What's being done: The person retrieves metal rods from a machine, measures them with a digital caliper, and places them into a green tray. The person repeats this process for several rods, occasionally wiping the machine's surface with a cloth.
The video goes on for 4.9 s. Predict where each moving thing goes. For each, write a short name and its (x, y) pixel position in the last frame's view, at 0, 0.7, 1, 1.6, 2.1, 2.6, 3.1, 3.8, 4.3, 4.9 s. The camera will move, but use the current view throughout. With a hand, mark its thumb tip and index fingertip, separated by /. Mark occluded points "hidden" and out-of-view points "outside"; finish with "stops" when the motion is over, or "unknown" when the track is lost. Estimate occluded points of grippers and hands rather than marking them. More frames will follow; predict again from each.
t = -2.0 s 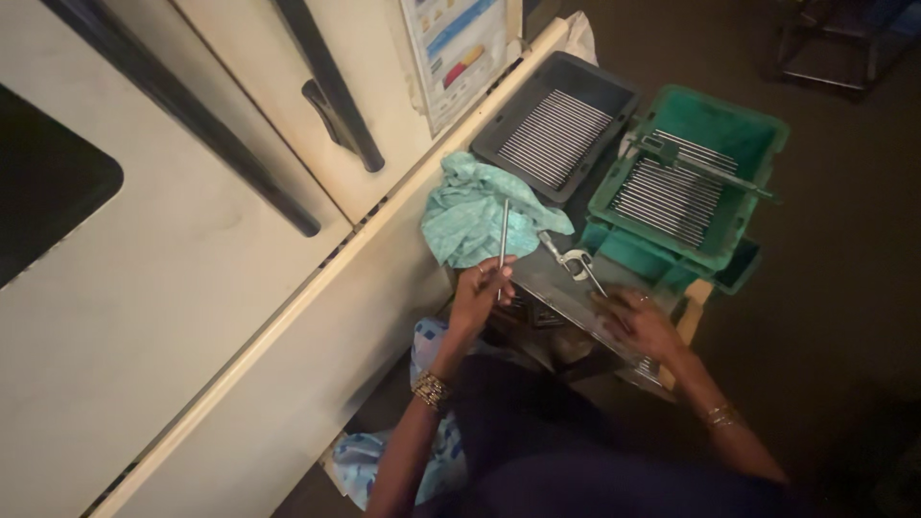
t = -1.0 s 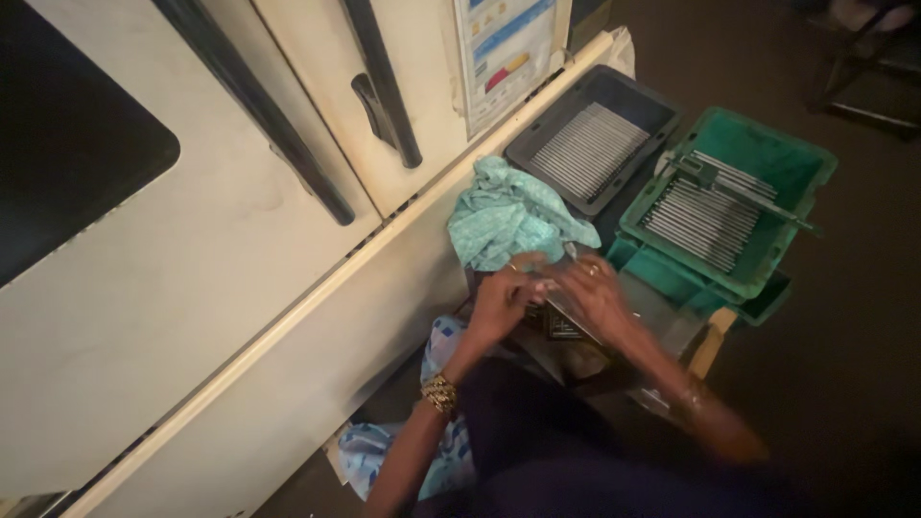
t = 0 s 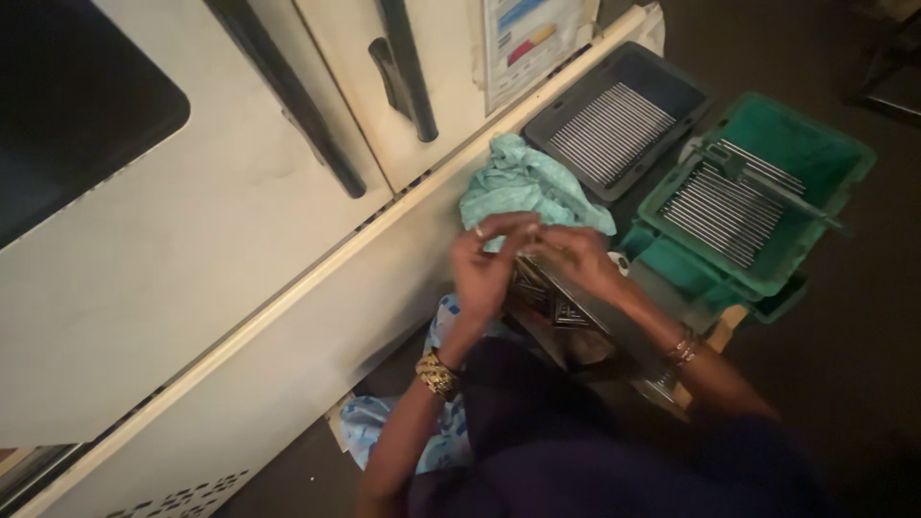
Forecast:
teal cloth: (524, 190) (524, 190) (524, 190) (524, 190) (513, 189) (436, 331) (459, 323) (508, 190) (511, 198) (511, 198)
steel rod: (532, 235) (631, 97) hidden hidden hidden hidden hidden hidden hidden hidden
left hand: (527, 227)/(530, 215) (422, 230)/(414, 221) (400, 243)/(396, 235) (428, 237)/(426, 230) (425, 285)/(427, 272) (434, 324)/(458, 307) (431, 313)/(448, 301) (406, 309)/(433, 276) (302, 140)/(261, 114) (296, 41)/(237, 16)
right hand: (534, 248)/(525, 236) (631, 104)/(638, 82) (637, 89)/(637, 83) (591, 83)/(597, 69) (490, 207)/(472, 187) (421, 344)/(418, 285) (430, 285)/(436, 257) (495, 211)/(501, 174) outside outside

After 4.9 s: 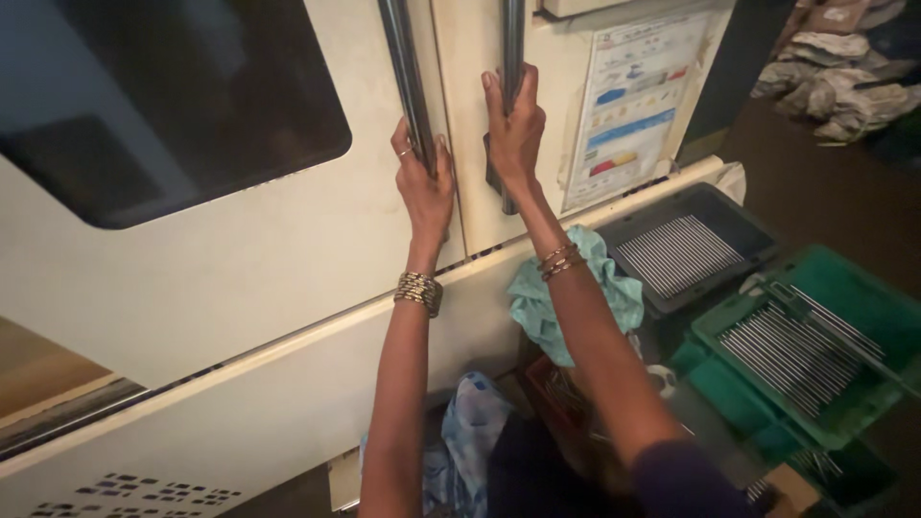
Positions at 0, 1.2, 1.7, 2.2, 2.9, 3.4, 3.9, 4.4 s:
steel rod: (685, 429) (685, 429) (685, 429) (685, 429) (685, 429) (685, 429) (658, 400) (748, 394)
left hand: (439, 140)/(407, 118) (443, 141)/(388, 107) (442, 142)/(387, 106) (441, 143)/(385, 109) (451, 150)/(398, 121) (458, 150)/(408, 123) (458, 167)/(412, 135) (456, 163)/(415, 139)
right hand: (489, 77)/(507, 68) (487, 84)/(509, 73) (488, 88)/(512, 74) (487, 91)/(511, 76) (587, 206)/(593, 182) (699, 409)/(705, 399) (678, 426)/(682, 419) (735, 430)/(718, 414)

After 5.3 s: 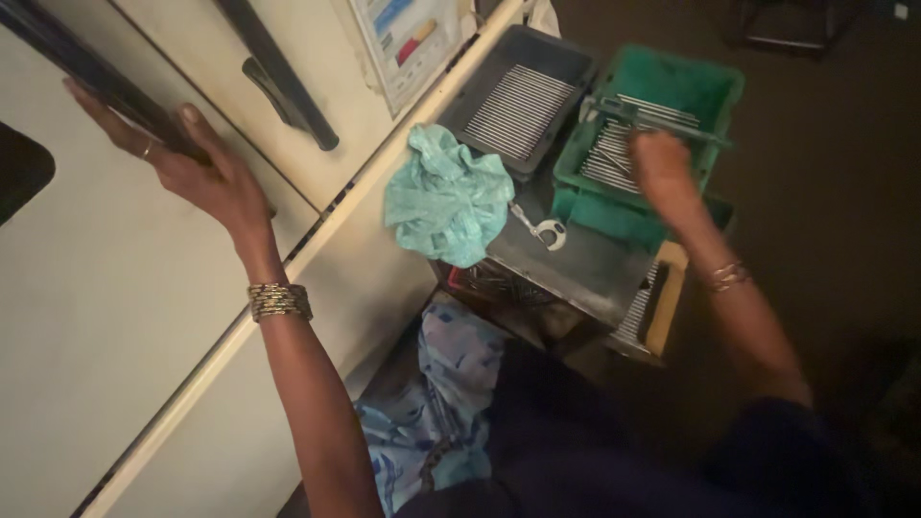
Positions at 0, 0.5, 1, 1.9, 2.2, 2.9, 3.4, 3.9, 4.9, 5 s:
green digital caliper: (651, 121) (651, 121) (651, 121) (651, 121) (651, 121) (643, 109) (571, 138) (437, 247) (382, 300) (379, 301)
steel rod: hidden hidden hidden (489, 85) (458, 219) (472, 283) (469, 259) (395, 292) (347, 360) (348, 360)
left hand: (188, 116)/(92, 112) (167, 107)/(75, 110) (171, 109)/(76, 116) (213, 128)/(129, 131) (454, 221)/(420, 206) (461, 254)/(476, 241) (457, 252)/(480, 234) (379, 303)/(411, 288) (327, 373)/(347, 328) (325, 374)/(345, 334)
right hand: (636, 153)/(634, 155) (518, 90)/(519, 87) (526, 88)/(527, 85) (496, 97)/(493, 91) (483, 231)/(462, 210) (602, 95)/(628, 82) (558, 159)/(564, 119) (427, 268)/(418, 230) (389, 337)/(346, 284) (384, 337)/(342, 284)

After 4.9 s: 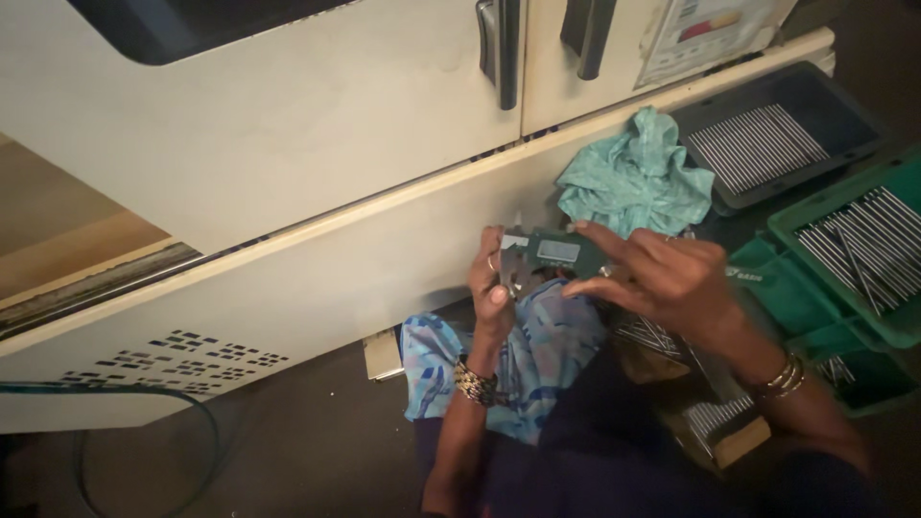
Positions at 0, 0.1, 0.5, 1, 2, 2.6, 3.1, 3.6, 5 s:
green digital caliper: (597, 259) (596, 259) (595, 256) (593, 252) (600, 246) (643, 228) (705, 234) (713, 271) (689, 247)
steel rod: (515, 288) (514, 289) (514, 287) (513, 278) (512, 275) (523, 262) (565, 286) (599, 269) (584, 259)
left hand: (503, 288)/(523, 262) (500, 287)/(517, 266) (500, 286)/(519, 262) (500, 283)/(521, 255) (498, 275)/(529, 230) (505, 230)/(536, 244) (552, 250)/(582, 259) (599, 281)/(609, 273) (600, 263)/(594, 250)
right hand: (576, 294)/(580, 226) (574, 291)/(580, 224) (572, 291)/(578, 224) (571, 287)/(580, 217) (571, 272)/(587, 208) (617, 240)/(639, 199) (684, 251)/(707, 222) (693, 286)/(712, 253) (673, 274)/(682, 219)

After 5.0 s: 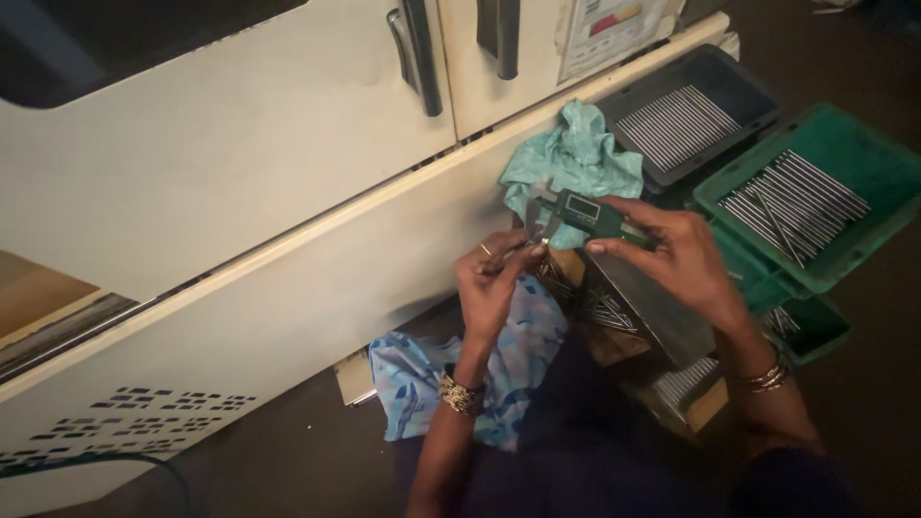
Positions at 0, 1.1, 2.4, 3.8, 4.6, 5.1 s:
green digital caliper: (612, 223) (594, 209) (582, 232) (824, 200) (781, 234) (773, 230)
steel rod: (521, 249) (501, 248) (475, 267) (499, 248) (538, 269) (547, 264)
left hand: (535, 250)/(529, 239) (509, 249)/(508, 234) (486, 260)/(486, 251) (497, 239)/(489, 227) (528, 251)/(526, 241) (548, 262)/(543, 249)
right hand: (600, 250)/(600, 199) (593, 237)/(579, 194) (575, 258)/(566, 204) (794, 181)/(835, 174) (698, 210)/(724, 194) (560, 285)/(558, 264)

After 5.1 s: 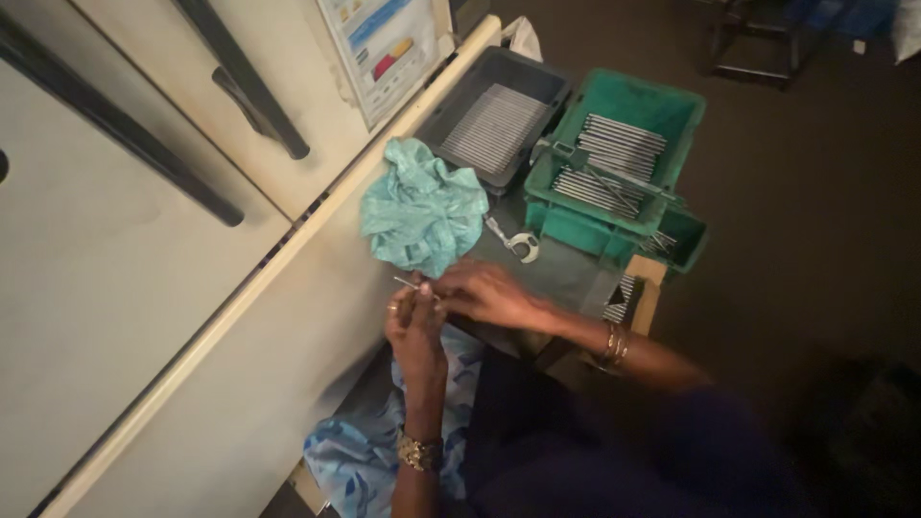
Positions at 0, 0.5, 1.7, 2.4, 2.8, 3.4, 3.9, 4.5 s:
teal cloth: (422, 209) (422, 209) (422, 209) (426, 212) (438, 200) (429, 339) (373, 376) (378, 210)
steel rod: (423, 291) (484, 74) hidden hidden hidden hidden hidden hidden
left hand: (423, 289)/(417, 277) (396, 287)/(391, 274) (402, 281)/(403, 267) (396, 312)/(392, 297) (386, 312)/(386, 292) (365, 329)/(385, 334) (366, 345)/(383, 321) (365, 340)/(357, 299)
right hand: (442, 306)/(433, 287) (492, 96)/(497, 83) (496, 108)/(498, 97) (411, 202)/(414, 181) (435, 149)/(437, 135) (387, 361)/(381, 349) (380, 372)/(374, 317) (396, 184)/(395, 134)

